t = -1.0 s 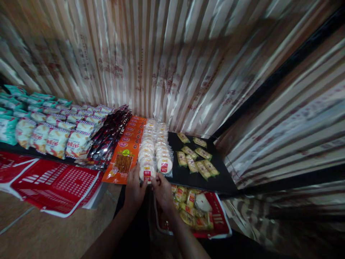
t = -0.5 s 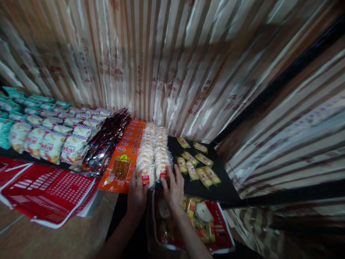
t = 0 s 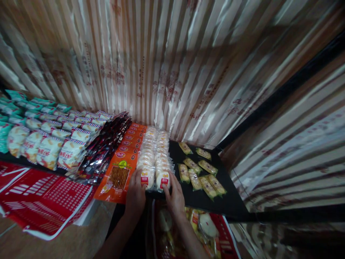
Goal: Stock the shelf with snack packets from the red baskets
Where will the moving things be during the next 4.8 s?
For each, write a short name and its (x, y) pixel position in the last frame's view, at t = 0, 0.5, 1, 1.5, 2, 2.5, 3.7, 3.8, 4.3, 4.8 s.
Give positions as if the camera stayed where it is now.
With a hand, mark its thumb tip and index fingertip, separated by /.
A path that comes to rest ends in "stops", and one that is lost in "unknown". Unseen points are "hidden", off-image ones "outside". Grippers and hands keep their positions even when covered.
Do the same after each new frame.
round white rice cracker packet with red label: (208, 225) (208, 225) (208, 225) (208, 225) (208, 225) (208, 224) (211, 250) (203, 239) (167, 193) (164, 184)
left hand: (142, 183)/(142, 169) (143, 179)/(142, 167) (149, 177)/(139, 159) (148, 176)/(141, 158) (149, 177)/(140, 161) (160, 199)/(163, 186) (200, 245)/(200, 239) (193, 236)/(193, 231) (159, 197)/(158, 187) (158, 194)/(162, 187)
right hand: (165, 184)/(169, 172) (164, 184)/(169, 172) (164, 183)/(172, 172) (164, 182)/(172, 170) (163, 184)/(172, 171) (202, 227)/(199, 221) (217, 242)/(212, 243) (211, 234)/(206, 229) (174, 197)/(175, 196) (170, 186)/(170, 183)

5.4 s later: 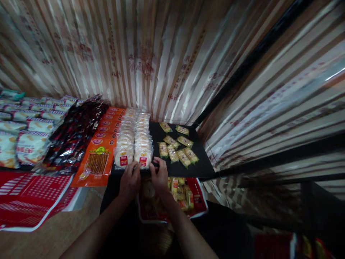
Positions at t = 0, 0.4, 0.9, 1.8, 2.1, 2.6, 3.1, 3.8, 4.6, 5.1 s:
round white rice cracker packet with red label: (148, 189) (150, 189) (151, 192) (150, 193) (132, 176) (124, 163) (126, 160) stops
left hand: (138, 173)/(142, 165) (152, 200)/(157, 190) (149, 198)/(153, 189) (146, 195)/(146, 187) (126, 180)/(124, 171) (122, 167)/(114, 156) (123, 163)/(119, 153) (124, 163)/(119, 152) unknown
right hand: (154, 166)/(154, 161) (164, 192)/(159, 188) (160, 195)/(154, 187) (158, 188)/(160, 180) (139, 176)/(142, 166) (132, 163)/(134, 152) (142, 161)/(149, 150) (137, 160)/(146, 148) (128, 160)/(139, 147) (128, 160)/(138, 147)

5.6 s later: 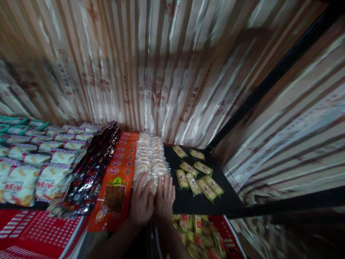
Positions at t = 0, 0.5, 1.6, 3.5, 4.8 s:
round white rice cracker packet with red label: (161, 183) (159, 189) (160, 191) (161, 189) (158, 192)
round white rice cracker packet with red label: (142, 183) (141, 195) (141, 195) (143, 196) (139, 191)
left hand: (148, 191)/(152, 180) (155, 211)/(159, 197) (161, 202)/(165, 191) (162, 191)/(163, 187) (146, 202)/(146, 187)
right hand: (152, 192)/(160, 178) (160, 193)/(167, 179) (170, 164)/(169, 158) (171, 143)/(167, 140) (164, 183)/(173, 175)

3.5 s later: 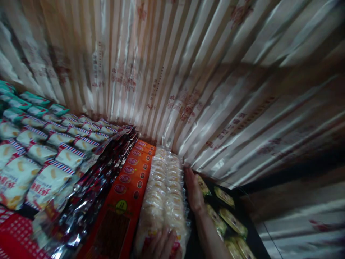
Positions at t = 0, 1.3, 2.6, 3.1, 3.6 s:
round white rice cracker packet with red label: (148, 240) (145, 233) stops
left hand: (177, 248)/(180, 243) outside/(159, 237) (176, 249)/(179, 231) stops
right hand: (197, 176)/(189, 167) (183, 238)/(192, 222) (193, 173)/(182, 166) (193, 170)/(183, 164) (195, 168)/(185, 163)

